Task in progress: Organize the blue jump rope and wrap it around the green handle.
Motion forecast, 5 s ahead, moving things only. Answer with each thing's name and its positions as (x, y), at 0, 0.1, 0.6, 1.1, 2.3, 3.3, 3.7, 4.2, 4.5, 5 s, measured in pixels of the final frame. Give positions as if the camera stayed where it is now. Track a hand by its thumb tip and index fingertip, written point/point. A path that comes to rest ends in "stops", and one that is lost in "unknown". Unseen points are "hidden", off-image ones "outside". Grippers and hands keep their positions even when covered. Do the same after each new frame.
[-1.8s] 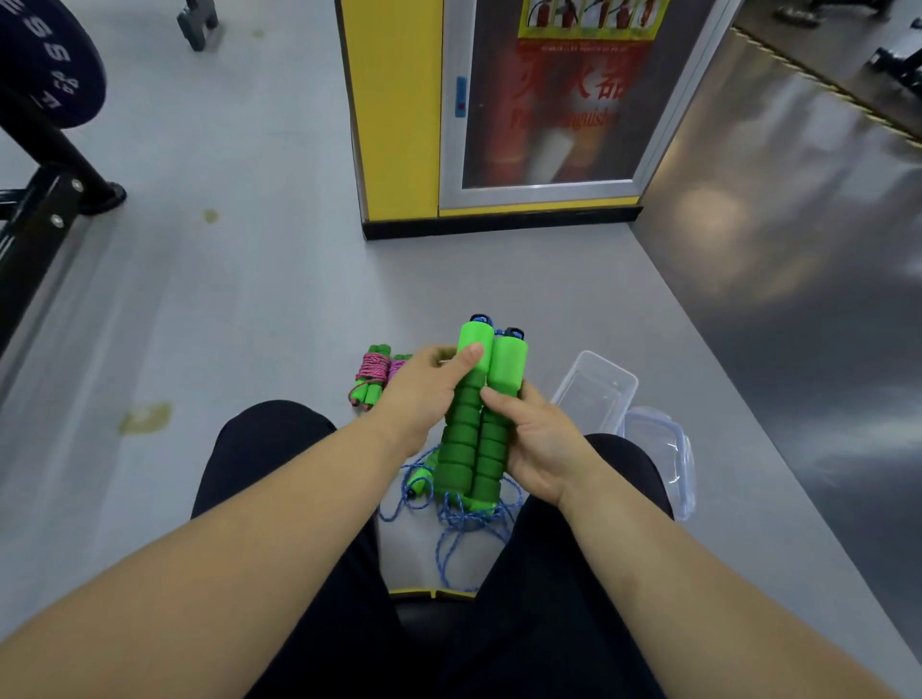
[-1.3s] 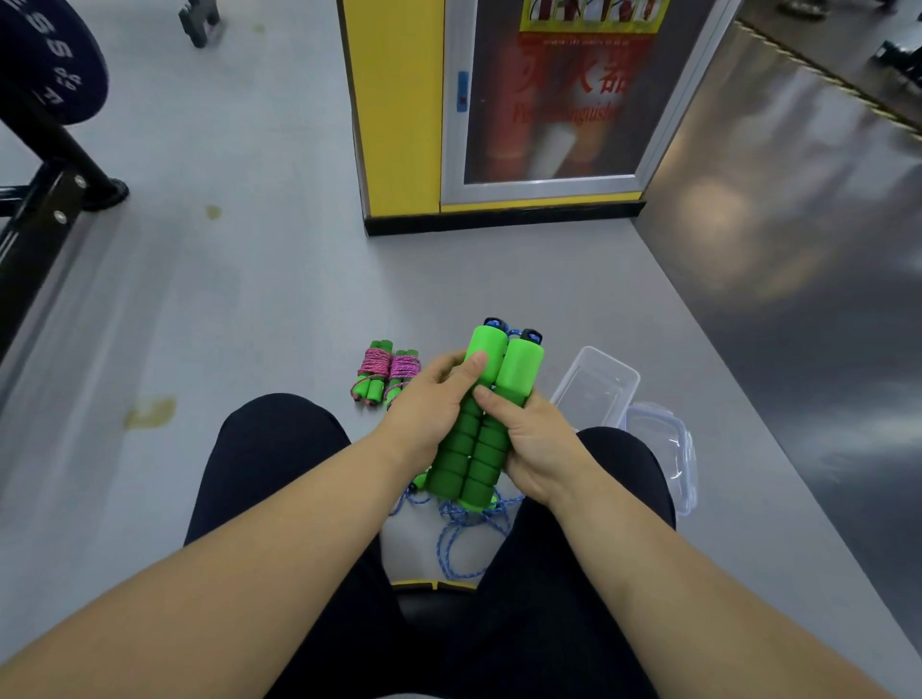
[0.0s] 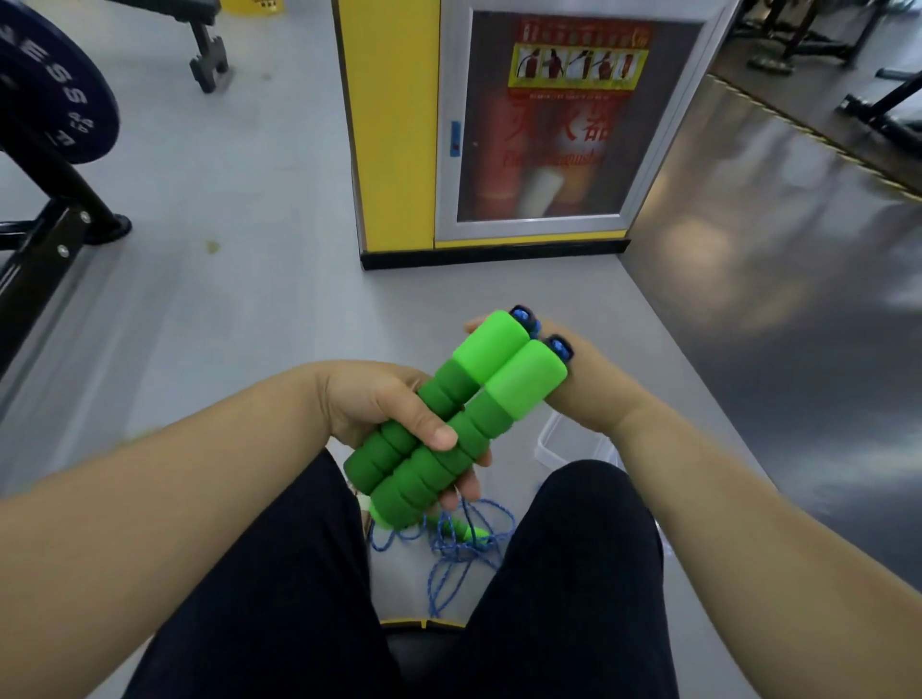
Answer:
blue jump rope with green handles: (458, 415) (452, 378) (435, 361) (487, 415) (473, 187) (501, 343) (512, 360) (491, 384) (514, 368) (541, 323)
left hand: (457, 450)/(489, 464) (458, 414)/(491, 425) (425, 385)/(412, 382) (445, 385)/(454, 388) (484, 231)/(484, 192) (481, 361)/(481, 332) (501, 393)/(495, 356) (457, 399)/(462, 377) (476, 375)/(484, 352) (497, 353)/(540, 281)
right hand: (496, 367)/(476, 339) (504, 335)/(505, 346) (450, 403)/(472, 401) (499, 376)/(493, 378) (509, 273)/(488, 287) (487, 320)/(500, 296) (491, 367)/(509, 330) (511, 367)/(493, 345) (503, 324)/(511, 320) (542, 297)/(550, 309)

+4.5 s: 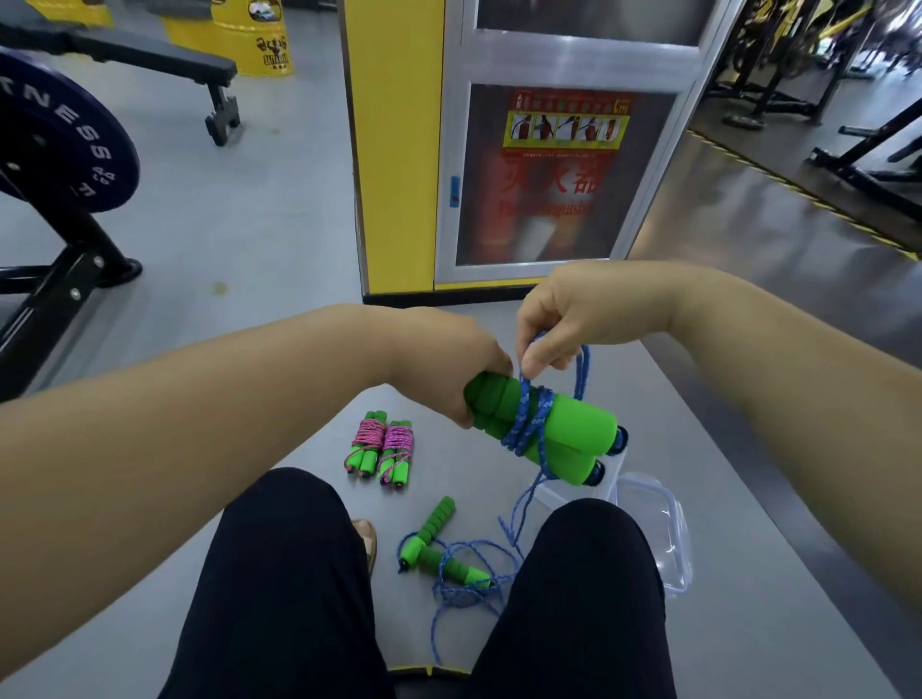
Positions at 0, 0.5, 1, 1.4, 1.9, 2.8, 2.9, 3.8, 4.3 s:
blue jump rope with green handles: (519, 414) (542, 372) (446, 340) (490, 351) (437, 367) (519, 468) (535, 457) (511, 366) (505, 375)
left hand: (483, 419)/(489, 398) (504, 400)/(541, 336) (425, 370)/(448, 329) (475, 389)/(495, 348) (421, 391)/(422, 366) (500, 463)/(504, 435) (508, 467)/(515, 426) (515, 405)/(501, 391) (489, 438)/(501, 406)
right hand: (509, 375)/(515, 370) (541, 346)/(549, 358) (541, 456)/(550, 470) (498, 419)/(507, 368) (460, 430)/(469, 449) (511, 427)/(513, 424) (517, 419)/(525, 417) (506, 398)/(504, 425) (513, 391)/(526, 432)

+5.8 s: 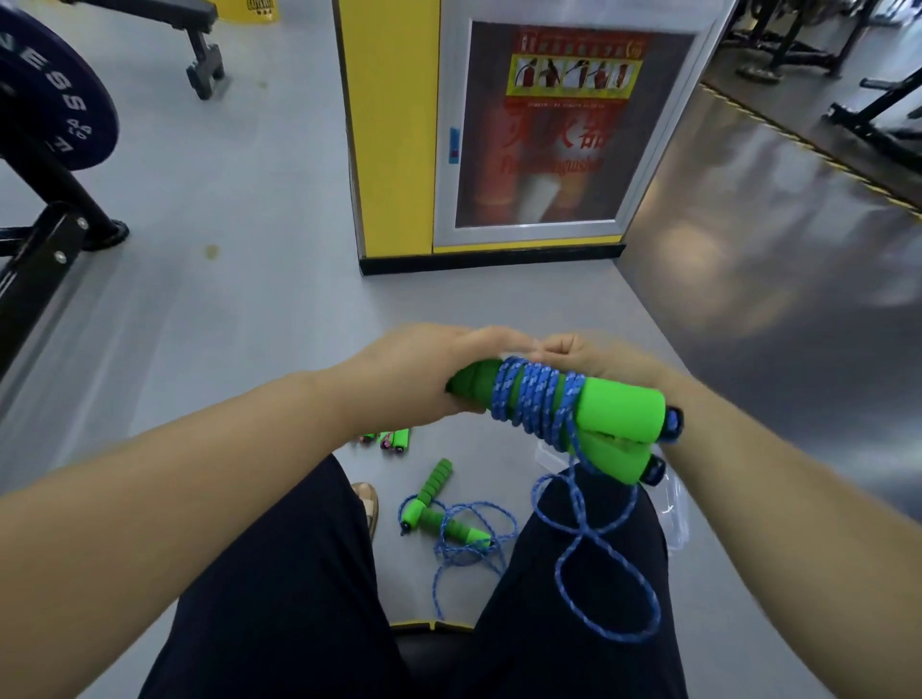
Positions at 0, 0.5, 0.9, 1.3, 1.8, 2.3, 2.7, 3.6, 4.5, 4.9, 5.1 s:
blue jump rope with green handles: (542, 402) (477, 326) (466, 328) (540, 416) (580, 361) (496, 319) (551, 339) (566, 353) (530, 327) (514, 389) (552, 432)
left hand: (490, 404)/(534, 343) (459, 369)/(459, 341) (444, 355)/(436, 332) (485, 392)/(506, 372) (542, 411)/(552, 331) (494, 363)/(484, 357) (541, 381)/(531, 382) (537, 389)/(515, 358) (514, 368)/(493, 347) (490, 401)/(499, 356) (503, 420)/(530, 384)
right hand: (519, 370)/(530, 383) (488, 432)/(482, 439) (498, 404)/(498, 430) (530, 359)/(529, 358) (562, 391)/(581, 404) (554, 440)/(543, 434) (514, 375)/(496, 362) (529, 345)/(525, 349) (520, 379)/(513, 399) (508, 388)/(498, 372) (536, 368)/(531, 359)

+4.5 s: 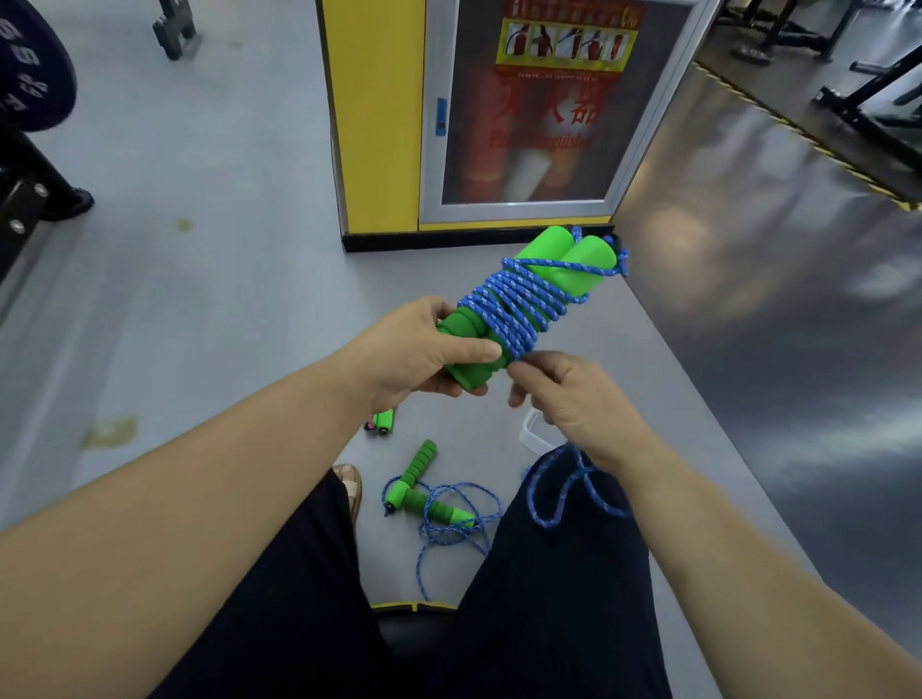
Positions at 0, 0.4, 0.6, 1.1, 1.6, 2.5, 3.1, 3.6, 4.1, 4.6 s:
blue jump rope with green handles: (519, 306) (501, 371) (540, 415) (547, 443) (545, 463) (497, 388) (496, 419) (504, 433) (480, 403) (506, 445)
left hand: (501, 349)/(479, 326) (475, 383)/(486, 336) (489, 402)/(517, 366) (478, 395)/(520, 382) (486, 412)/(521, 398) (505, 362)/(516, 360) (514, 454)/(513, 400) (523, 461)/(530, 419) (506, 433)/(503, 395) (496, 481)/(537, 417)
right hand: (507, 360)/(499, 382) (494, 370)/(485, 353) (524, 349)/(520, 339) (580, 386)/(570, 391) (561, 362)/(572, 365) (513, 333)/(505, 379) (508, 331)/(488, 358) (525, 337)/(492, 364) (550, 355)/(531, 376) (524, 394)/(519, 402)

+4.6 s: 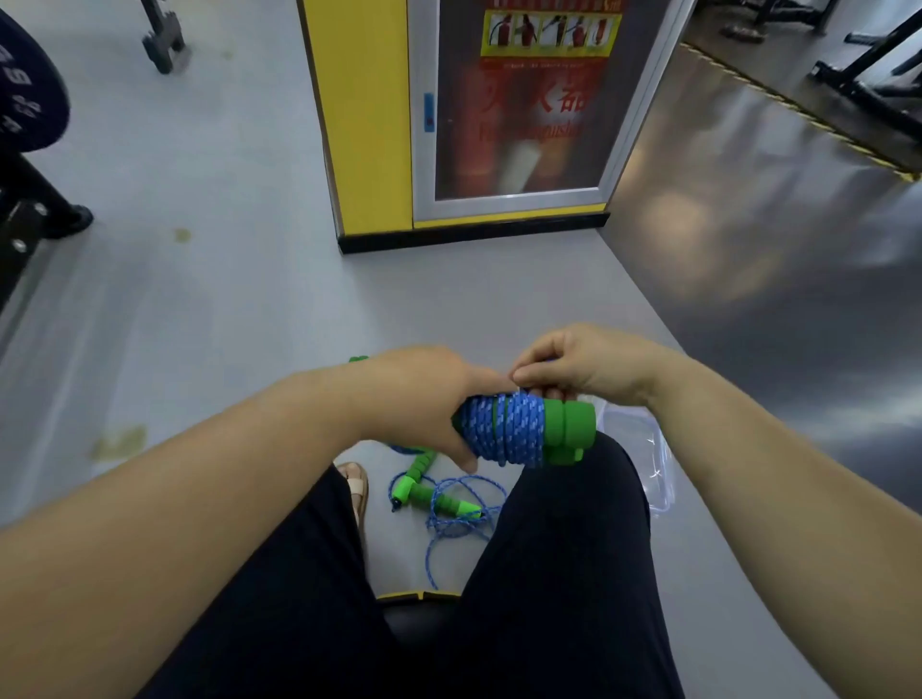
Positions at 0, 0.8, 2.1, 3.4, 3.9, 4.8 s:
blue jump rope with green handles: (497, 428) (484, 401) (478, 391) (470, 411) (466, 411) (468, 403)
left hand: (487, 462)/(526, 399) (496, 426)/(498, 348) (502, 405)/(487, 301) (484, 424)/(483, 334) (481, 421)/(470, 331) (475, 354)/(466, 305)
right hand: (513, 377)/(508, 385) (514, 356)/(500, 349) (496, 352)/(500, 346) (502, 379)/(495, 368) (477, 379)/(492, 369) (486, 362)/(493, 346)

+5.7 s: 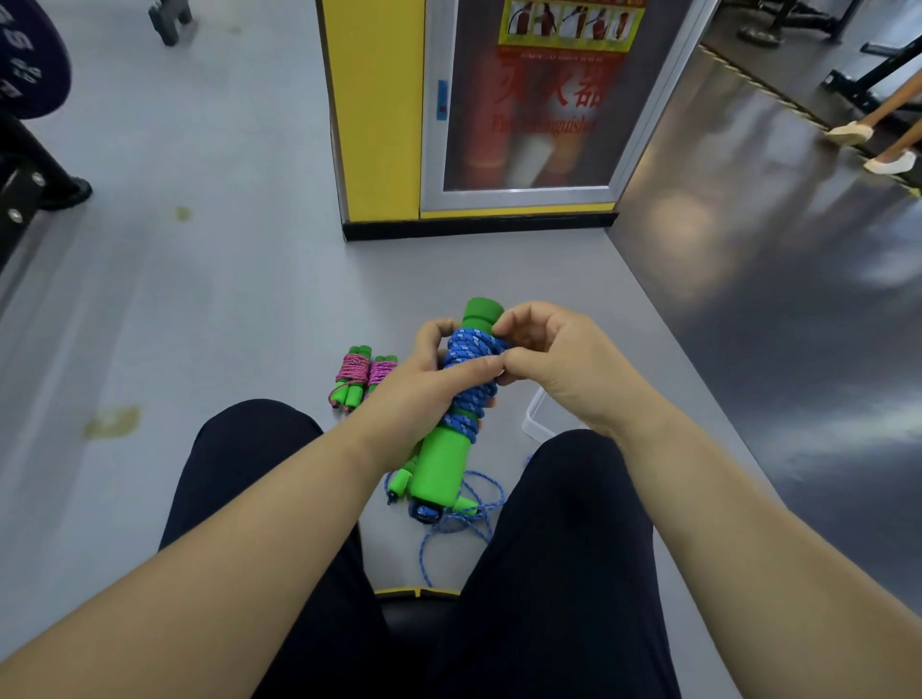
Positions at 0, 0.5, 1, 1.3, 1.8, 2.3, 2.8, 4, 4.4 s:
left hand: (502, 361)/(482, 334) (479, 343)/(474, 335) (471, 330)/(461, 326) (483, 351)/(475, 341) (490, 336)/(491, 355) (494, 317)/(490, 330) (503, 318)/(482, 311) (491, 328)/(493, 336) (494, 318)/(484, 310)
right hand: (498, 359)/(493, 339) (493, 354)/(496, 336) (478, 335)/(473, 322) (479, 353)/(482, 352) (498, 354)/(498, 350) (509, 328)/(516, 334) (504, 329)/(503, 331) (502, 347)/(512, 347) (491, 344)/(502, 338)

